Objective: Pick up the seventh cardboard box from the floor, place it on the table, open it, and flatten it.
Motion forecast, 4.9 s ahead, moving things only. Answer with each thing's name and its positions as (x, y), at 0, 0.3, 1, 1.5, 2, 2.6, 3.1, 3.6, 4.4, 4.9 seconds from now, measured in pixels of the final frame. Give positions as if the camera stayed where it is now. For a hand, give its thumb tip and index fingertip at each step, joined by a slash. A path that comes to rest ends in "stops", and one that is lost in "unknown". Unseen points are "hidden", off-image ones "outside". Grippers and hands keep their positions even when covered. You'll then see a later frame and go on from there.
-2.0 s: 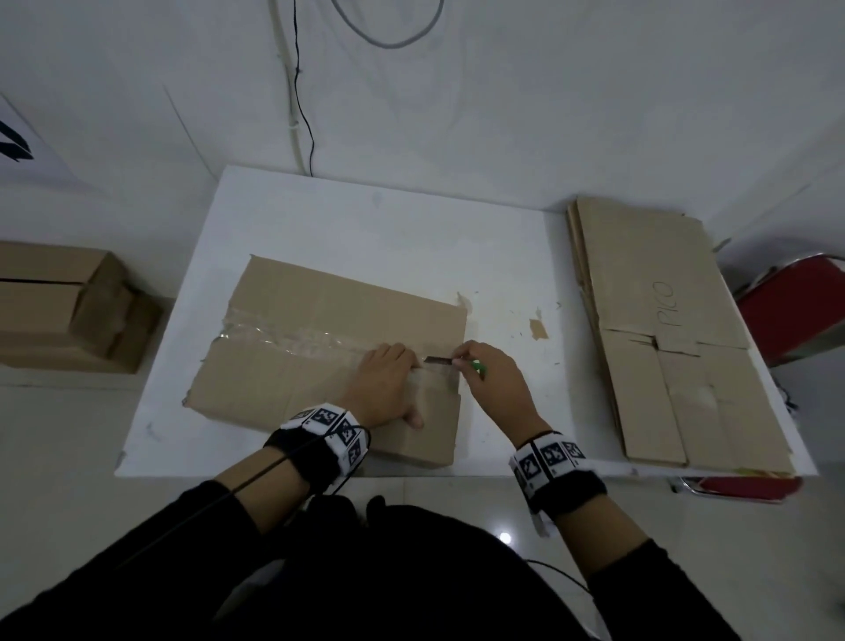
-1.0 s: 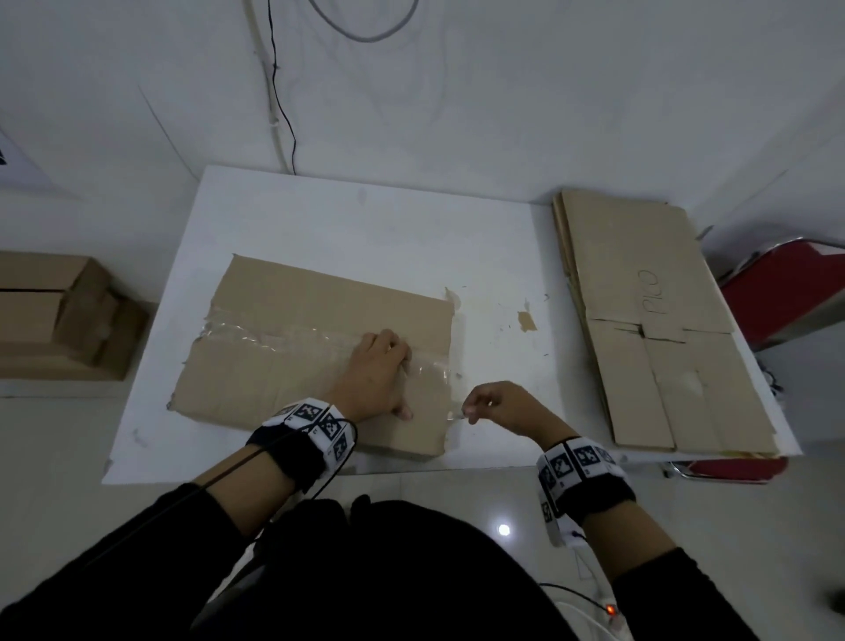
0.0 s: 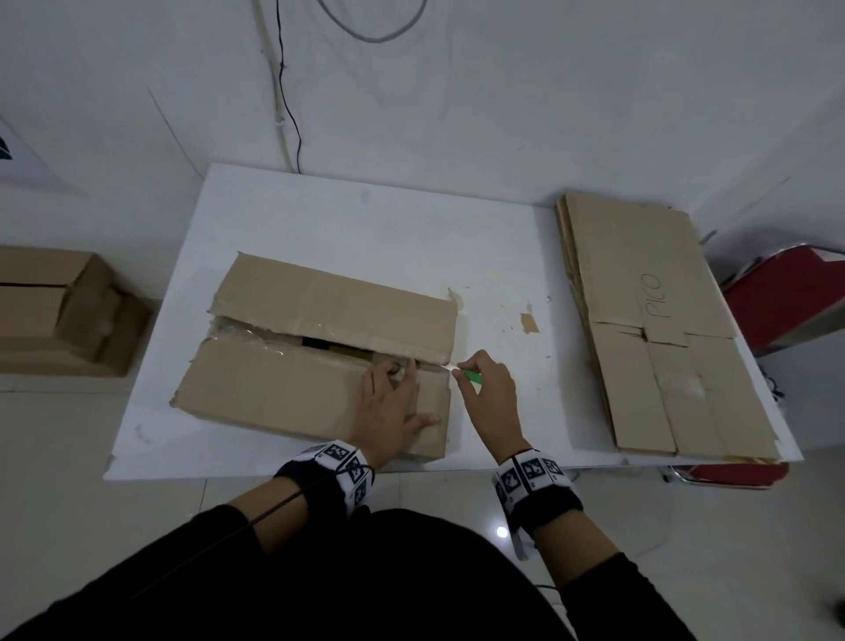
cardboard box with yellow printed interior: (323, 355) (323, 355) (335, 324) (342, 318) (351, 327) (343, 329) (334, 290) (323, 281) (349, 291) (357, 266)
green-handled knife: (465, 374) (489, 348) (493, 371) stops
left hand: (444, 413)/(411, 358) (447, 412)/(406, 350) (385, 404)/(358, 333) (343, 380)/(333, 373) (345, 398)/(312, 310) (171, 323)/(143, 299) (107, 291)/(82, 288) (236, 289)/(270, 307) (301, 294)/(322, 333) (334, 279)/(322, 298)
right hand: (456, 371)/(460, 375) (488, 347)/(492, 354) (476, 279)/(461, 285) (372, 269)/(422, 238) (463, 246)/(475, 229) (390, 420)/(403, 390) (368, 340)/(402, 347) (373, 279)/(389, 278) (374, 396)/(405, 305) (399, 273)/(419, 305)

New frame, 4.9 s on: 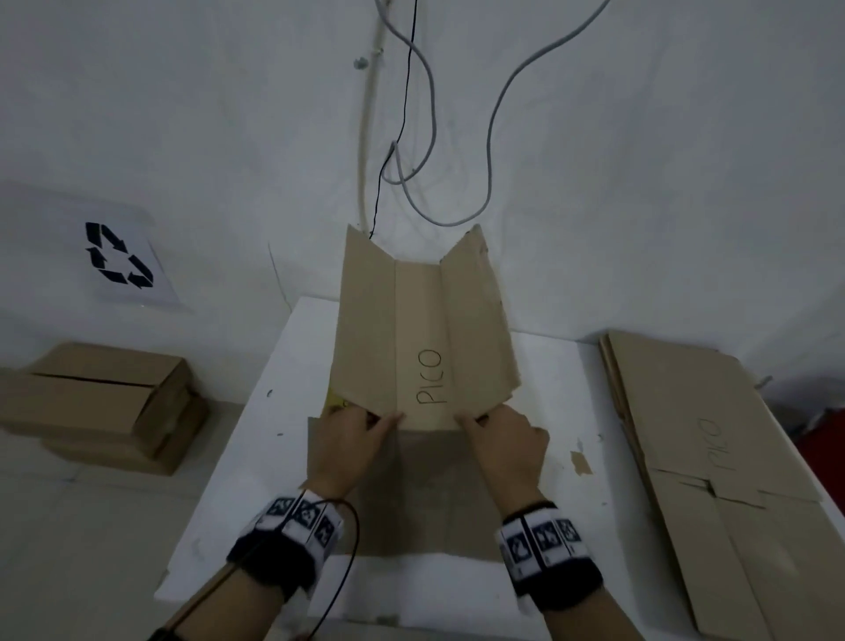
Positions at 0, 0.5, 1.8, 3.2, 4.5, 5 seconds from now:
cardboard box with yellow printed interior: (422, 403) (395, 461) (394, 434) (395, 421) (786, 477) (764, 491)
left hand: (402, 414)/(390, 432) (357, 472)/(345, 475) (388, 412)/(384, 390) (348, 429)/(315, 423) (671, 439)/(660, 426) (658, 460)/(629, 446)
right hand: (459, 412)/(476, 444) (441, 485)/(478, 475) (411, 409)/(422, 386) (465, 444)/(483, 450) outside outside/(799, 481)

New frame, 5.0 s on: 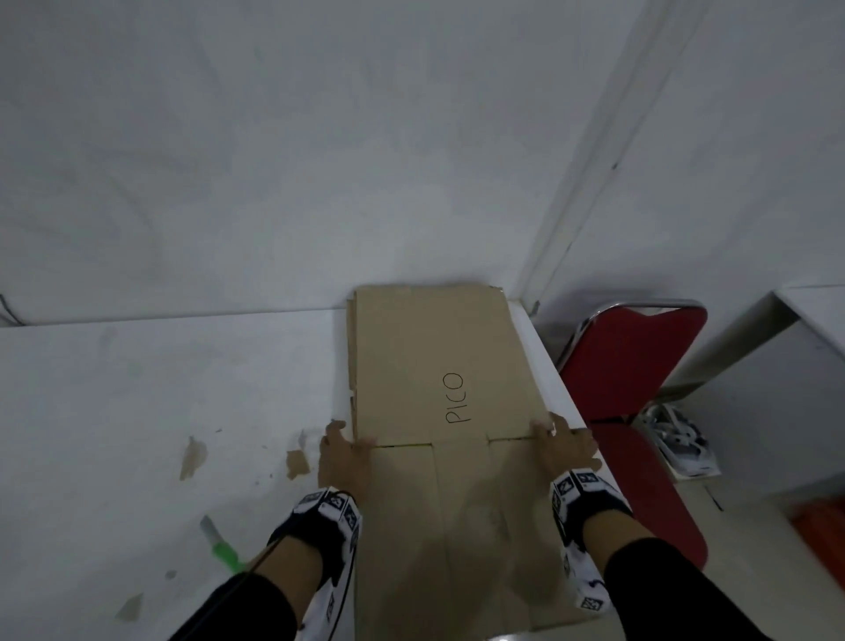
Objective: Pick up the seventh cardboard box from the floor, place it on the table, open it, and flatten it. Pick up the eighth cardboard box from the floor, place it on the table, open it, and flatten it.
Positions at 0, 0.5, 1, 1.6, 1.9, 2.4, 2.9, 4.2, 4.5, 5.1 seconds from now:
cardboard box with yellow printed interior: (462, 449) (370, 447) stops

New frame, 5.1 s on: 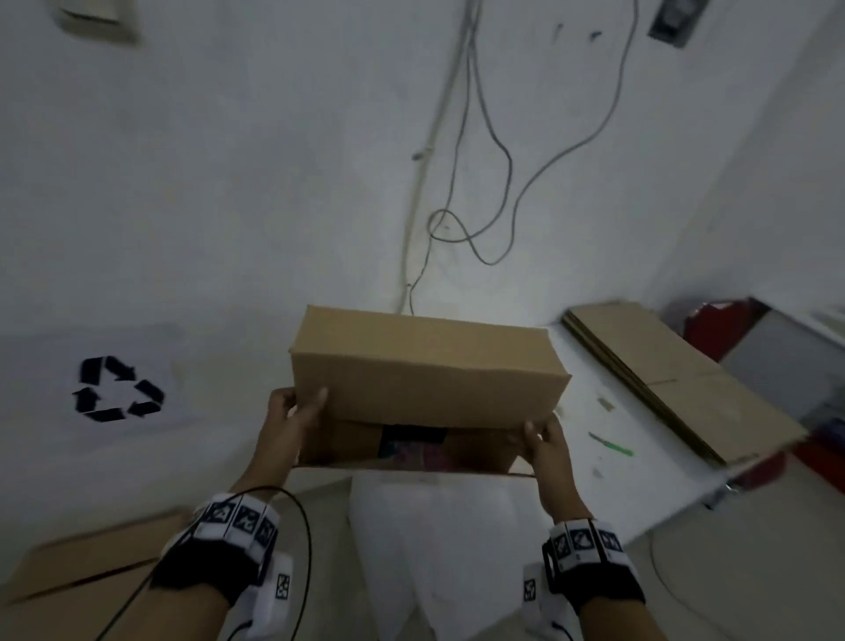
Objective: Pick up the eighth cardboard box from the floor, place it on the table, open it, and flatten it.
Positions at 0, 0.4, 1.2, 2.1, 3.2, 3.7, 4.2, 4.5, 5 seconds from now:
green-handled knife: (611, 445) (611, 445) (604, 442) (519, 396) (467, 414) (530, 447) (602, 476) (644, 472) (606, 453)
plain brown cardboard box: (425, 393) (496, 435) (464, 436) (528, 454) (521, 449) (517, 453) (510, 455) (509, 455) (524, 450)
left hand: (317, 393)/(306, 395) (418, 399)/(412, 401) (448, 443)/(374, 454) (496, 428)/(436, 426) (474, 426)/(433, 421) (471, 432)/(433, 421) (468, 433)/(431, 421) (471, 434)/(437, 422) (618, 502)/(576, 466)
right hand: (527, 422)/(525, 404) (592, 456)/(596, 457) (606, 455)/(603, 441) (522, 393)/(528, 407) (481, 416)/(473, 419) (543, 442)/(531, 446) (637, 493)/(618, 486) (649, 468)/(660, 477) (610, 448)/(596, 440)

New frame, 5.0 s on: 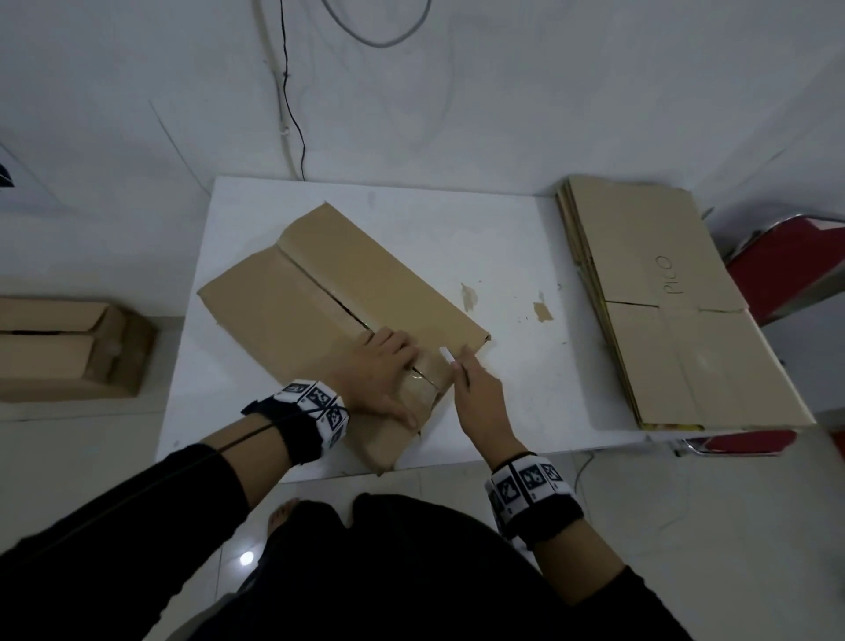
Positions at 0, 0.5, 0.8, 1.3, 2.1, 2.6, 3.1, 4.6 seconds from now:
green-handled knife: (457, 366) (462, 348) (474, 367) (462, 371) (456, 382) (480, 397) (465, 393) (458, 340)
plain brown cardboard box: (343, 330) (346, 322) (340, 319) (339, 319) (337, 317) (337, 320) (336, 321) (319, 331)
left hand: (419, 424)/(406, 368) (423, 423)/(419, 349) (421, 423)/(424, 359) (419, 424)/(428, 361) (421, 426)/(423, 361) (437, 397)/(418, 363) (435, 394)/(424, 363) (375, 326)/(330, 301)
right hand: (456, 360)/(456, 348) (464, 343)/(465, 328) (469, 356)/(467, 373) (464, 366)/(469, 386) (456, 376)/(464, 397) (489, 392)/(474, 407) (458, 388)/(466, 401) (457, 344)/(455, 345)

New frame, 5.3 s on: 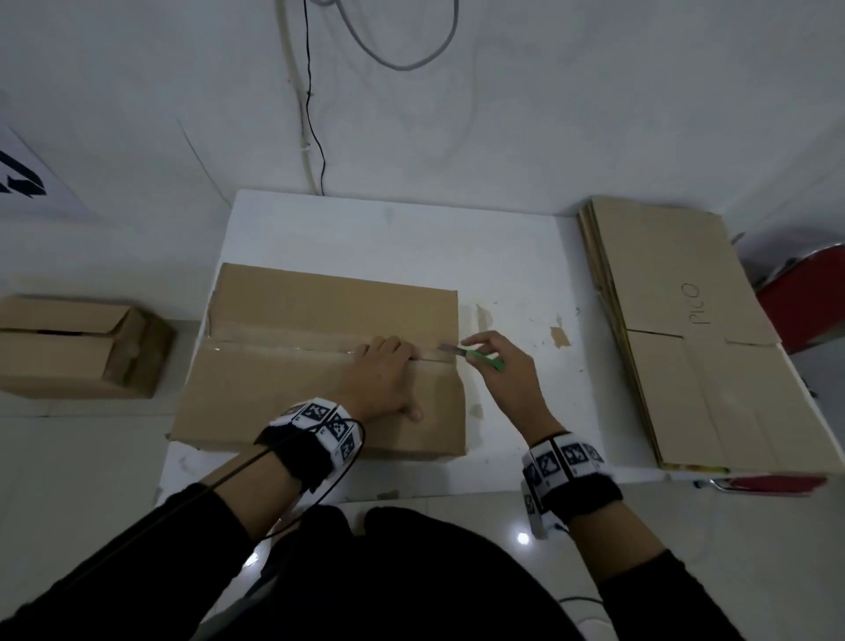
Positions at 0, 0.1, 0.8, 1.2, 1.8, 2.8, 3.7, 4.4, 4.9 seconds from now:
green-handled knife: (473, 354) (460, 348) (481, 362) (482, 368) (470, 364) (475, 379) (475, 390) (500, 371) hidden
left hand: (423, 415)/(416, 356) (423, 417)/(415, 358) (422, 420)/(420, 362) (420, 423)/(420, 366) (442, 415)/(425, 379) (436, 418)/(420, 380) (440, 402)/(428, 368) (441, 402)/(425, 364) (388, 436)/(361, 352)
right hand: (473, 354)/(470, 352) (462, 350)/(457, 347) (482, 368)/(473, 365) (482, 372)/(477, 370) (472, 363)/(473, 362) (469, 387)/(469, 388) (467, 386)/(480, 395) (498, 371)/(498, 373) (455, 342)/(461, 349)

